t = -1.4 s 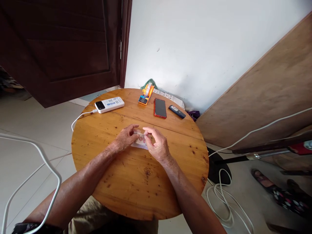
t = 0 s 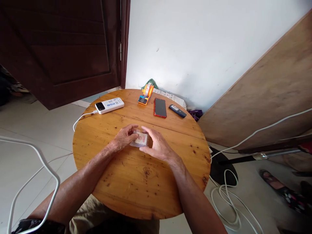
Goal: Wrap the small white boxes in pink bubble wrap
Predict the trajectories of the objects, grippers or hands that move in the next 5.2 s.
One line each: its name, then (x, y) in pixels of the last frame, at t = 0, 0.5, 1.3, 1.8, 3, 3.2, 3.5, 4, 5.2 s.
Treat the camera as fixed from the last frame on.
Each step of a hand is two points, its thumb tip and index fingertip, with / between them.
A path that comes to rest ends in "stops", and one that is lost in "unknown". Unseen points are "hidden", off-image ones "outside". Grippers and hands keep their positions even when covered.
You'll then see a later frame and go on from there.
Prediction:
small white box with red logo: (141, 138) (142, 138) (143, 138) (142, 137) (142, 147) (142, 148) stops
pink bubble wrap sheet: (140, 140) (141, 139) (141, 139) (142, 139) (146, 136) (146, 138) (145, 139) (144, 136) (143, 136)
left hand: (139, 136)/(139, 127) (134, 130)/(133, 121) (132, 130)/(132, 126) (139, 134)/(137, 127) (138, 131)/(138, 120) (143, 136)/(138, 122) (143, 134)/(142, 132) (135, 124)/(134, 126) (128, 147)/(137, 133)
right hand: (143, 146)/(141, 127) (145, 144)/(145, 123) (146, 141)/(144, 137) (149, 134)/(146, 136) (162, 96)/(159, 98) (166, 101)/(164, 100) (152, 138)/(157, 128) (156, 127)/(155, 131) (143, 155)/(136, 142)

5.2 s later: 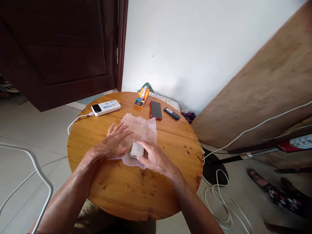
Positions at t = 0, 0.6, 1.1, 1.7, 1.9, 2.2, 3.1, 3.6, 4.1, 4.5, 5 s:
small white box with red logo: (137, 151) (179, 142) (179, 142) (179, 142) (179, 142) (179, 142) (179, 142) (178, 142) (144, 142) (138, 142) (141, 140)
left hand: (124, 149)/(133, 134) (133, 163)/(138, 143) (134, 155)/(137, 143) (138, 159)/(140, 148) (138, 158)/(140, 147) (139, 159)/(139, 146) (130, 151)/(134, 135) (133, 148)/(136, 135) (126, 143)/(134, 133) stops
right hand: (139, 156)/(133, 143) (179, 143)/(184, 134) (143, 145)/(141, 138) (154, 120)/(154, 115) (155, 122)/(154, 119) (156, 123)/(155, 117) (151, 147)/(148, 138) (178, 145)/(180, 137) (146, 141)/(142, 137) (142, 138)/(142, 144) (142, 147)/(138, 135)

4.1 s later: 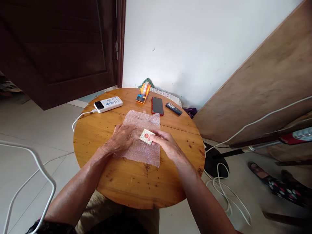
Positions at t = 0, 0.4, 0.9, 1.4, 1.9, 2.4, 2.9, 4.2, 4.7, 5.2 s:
small white box with red logo: (147, 136) (141, 137) (144, 136) (142, 136) stops
pink bubble wrap sheet: (140, 137) (141, 137) (141, 137) (141, 136) (141, 136) (139, 135) (137, 134) (138, 129) stops
left hand: (130, 139)/(137, 128) (129, 138)/(137, 129) (129, 139)/(138, 129) (128, 139)/(138, 129) (128, 140)/(138, 129) (128, 140)/(138, 129) (135, 137)/(140, 128) (140, 134)/(135, 137) (140, 133)/(138, 132) (138, 132)/(137, 130)
right hand: (150, 136)/(146, 133) (146, 134)/(145, 139) (145, 142)/(142, 130) (144, 143)/(142, 128) (144, 142)/(142, 128) (145, 143)/(145, 127) (149, 152)/(148, 152) (150, 135)/(148, 136) (151, 135)/(150, 133) (143, 140)/(140, 136)

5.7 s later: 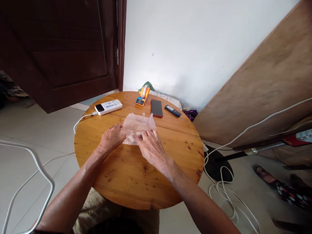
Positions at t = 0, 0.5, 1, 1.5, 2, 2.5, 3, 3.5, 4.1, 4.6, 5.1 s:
small white box with red logo: (137, 137) (137, 136) (137, 136) (138, 137) (143, 137) (145, 138) (145, 137) (145, 137) (146, 138) hidden hidden
pink bubble wrap sheet: (137, 128) (136, 128) (140, 127) (141, 127) (144, 127) (145, 132) (144, 131) (146, 131) (145, 129) (142, 126) (143, 124)
left hand: (122, 133)/(122, 128) (124, 136)/(120, 139) (129, 135)/(125, 138) (136, 134)/(133, 136) (138, 142)/(142, 140) (142, 139)/(143, 142) (142, 139)/(143, 143) (142, 139)/(142, 143) (142, 138)/(143, 141) (142, 140)/(144, 143) (143, 135)/(140, 138)
right hand: (142, 141)/(135, 137) (141, 140)/(135, 136) (141, 140)/(135, 136) (139, 142)/(138, 136) (149, 143)/(141, 133) (154, 140)/(157, 130) (152, 139)/(148, 136) (152, 139)/(154, 143) (146, 133)/(148, 128) (146, 134)/(146, 124) (144, 140)/(141, 122)

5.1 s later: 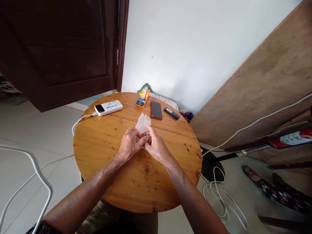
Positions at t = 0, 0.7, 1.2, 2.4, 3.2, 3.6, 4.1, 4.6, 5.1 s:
pink bubble wrap sheet: (144, 126) (143, 131) (143, 130) (144, 127) (142, 142) (140, 145) (143, 141) stops
left hand: (144, 137)/(141, 140) (141, 140)/(142, 142) (142, 141)/(143, 141) (141, 140)/(145, 137) (141, 144)/(142, 138) (139, 148)/(142, 138) (142, 143)/(139, 140) unknown
right hand: (145, 142)/(143, 124) (149, 129)/(145, 130) (146, 124)/(142, 126) (146, 119)/(148, 119) (146, 147)/(144, 147) (145, 148)/(142, 149) (146, 137)/(145, 137) (142, 144)/(143, 128) (142, 139)/(145, 126)

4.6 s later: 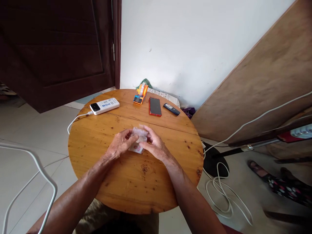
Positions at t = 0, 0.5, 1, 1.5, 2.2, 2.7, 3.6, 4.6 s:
small white box with red logo: (137, 145) (138, 143) (138, 145) (139, 142) (138, 140) (136, 140) (136, 140) (138, 136)
right hand: (138, 143)/(140, 126) (139, 137)/(142, 124) (141, 135)/(143, 125) (144, 128)/(146, 122) (143, 134)/(138, 127) (141, 134)/(136, 131) (142, 139)/(134, 134) (140, 142)/(139, 124)

